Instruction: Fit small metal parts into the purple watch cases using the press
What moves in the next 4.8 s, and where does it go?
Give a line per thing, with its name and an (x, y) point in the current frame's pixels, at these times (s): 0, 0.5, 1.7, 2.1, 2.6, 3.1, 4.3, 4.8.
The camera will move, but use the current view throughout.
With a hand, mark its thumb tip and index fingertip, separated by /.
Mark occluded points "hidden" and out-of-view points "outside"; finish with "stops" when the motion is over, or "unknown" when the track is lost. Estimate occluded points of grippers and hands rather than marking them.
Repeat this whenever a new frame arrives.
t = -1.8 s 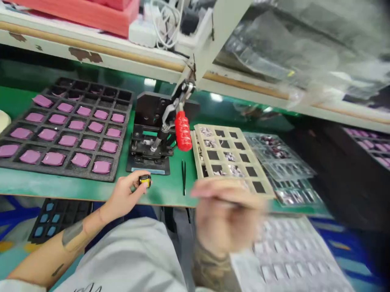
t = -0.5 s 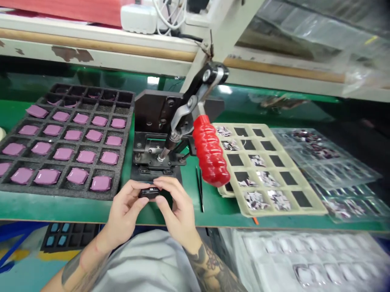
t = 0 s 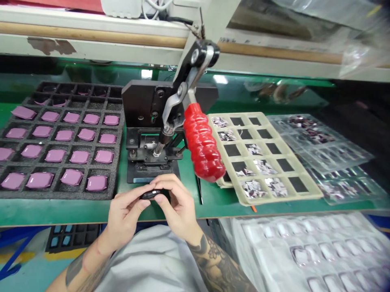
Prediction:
press lever with red handle: (202, 143) (202, 143) outside outside outside outside hidden (206, 142)
black watch case: (152, 194) (148, 197) (151, 194) (145, 193) (138, 192) (135, 170) hidden hidden
purple watch case: hidden hidden (152, 162) (152, 162) (152, 162) (157, 169) (81, 117) (89, 112)
left hand: (148, 198)/(153, 186) (143, 196)/(149, 190) (157, 202)/(155, 188) (144, 201)/(141, 184) (139, 199)/(136, 186) (138, 178)/(144, 165) (86, 119)/(86, 117) (107, 97)/(102, 90)
right hand: (156, 195)/(154, 190) (148, 199)/(150, 195) (201, 144)/(216, 62) (151, 199)/(153, 201) (153, 190)/(147, 184) (162, 175)/(153, 162) unknown

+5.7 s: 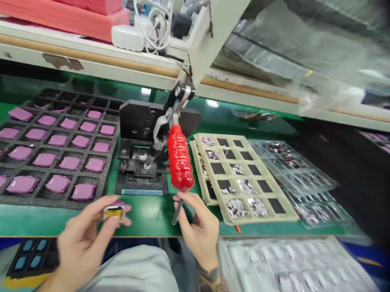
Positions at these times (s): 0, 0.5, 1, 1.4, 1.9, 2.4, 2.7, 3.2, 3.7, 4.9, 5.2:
black tweezers: (178, 211) (199, 218) (182, 215) (187, 210) (231, 226) (175, 192) stops
purple watch case: (114, 214) (145, 202) (144, 204) (141, 200) (139, 203) (140, 205) (141, 206) (142, 206) (143, 210) (145, 215) (140, 211)
white adhesive liner ring: hidden hidden hidden (155, 202) (188, 261) hidden hidden hidden hidden hidden hidden
left hand: (112, 215)/(113, 196) (146, 208)/(150, 192) (146, 208)/(149, 190) (143, 203)/(143, 184) (140, 201)/(139, 185) (142, 211)/(137, 186) (143, 213)/(140, 189) (142, 208)/(139, 189) (142, 216)/(144, 203) (151, 217)/(150, 223) (145, 211)/(141, 220)
right hand: (181, 205)/(177, 195) (185, 214)/(187, 209) (167, 208)/(165, 205) (180, 206)/(176, 201) (225, 214)/(217, 217) (213, 196)/(199, 186) (237, 189)/(226, 191) (230, 183)/(220, 184) (229, 179)/(226, 179) (153, 211)/(148, 211) (144, 222)/(140, 204)

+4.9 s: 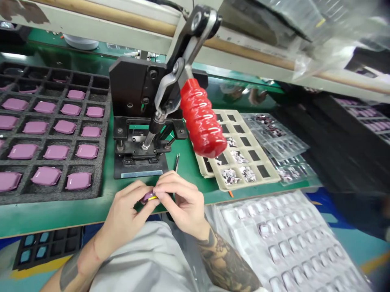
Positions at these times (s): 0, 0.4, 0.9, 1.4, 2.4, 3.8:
purple watch case: (151, 196) (144, 194) (138, 191) (138, 187) (138, 179) (146, 189)
purple watch back cover: hidden hidden hidden (293, 237) (147, 180) (147, 188)
left hand: (156, 197)/(156, 203) (150, 193)/(146, 202) (148, 197)/(139, 180) unknown
right hand: (158, 191)/(154, 191) (150, 202)/(144, 186) (228, 207)/(226, 197) (287, 233)/(285, 232) (149, 186)/(145, 177) unknown

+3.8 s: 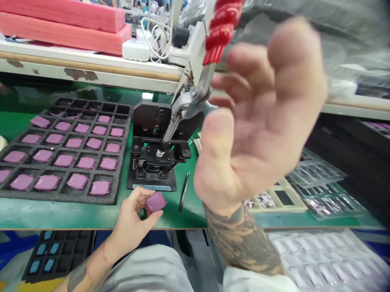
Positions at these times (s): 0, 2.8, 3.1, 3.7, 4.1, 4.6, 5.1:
black tweezers: (184, 192) (193, 199) (203, 216) (180, 208) (178, 198) (183, 197) (188, 195)
purple watch case: hidden hidden (126, 204) (148, 198) (148, 198) (143, 192) (143, 197)

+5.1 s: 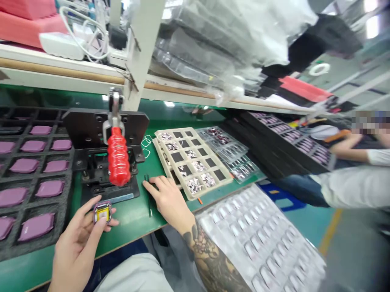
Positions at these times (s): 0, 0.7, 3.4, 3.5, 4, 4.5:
purple watch case: (102, 213) (110, 212) (115, 218) (119, 214) (113, 207) (121, 214)
purple watch back cover: hidden hidden (182, 221) (156, 212) (116, 206) (121, 211)
left hand: (103, 214)/(98, 196) (110, 219)/(105, 208) (124, 220)/(117, 204) (124, 217)/(118, 203) (113, 213)/(116, 193) (119, 215)/(125, 203)
right hand: (155, 187)/(144, 181) (186, 167)/(182, 169) (186, 220)/(182, 217) (162, 213)/(159, 209) (119, 215)/(115, 207) (129, 206)/(122, 207)

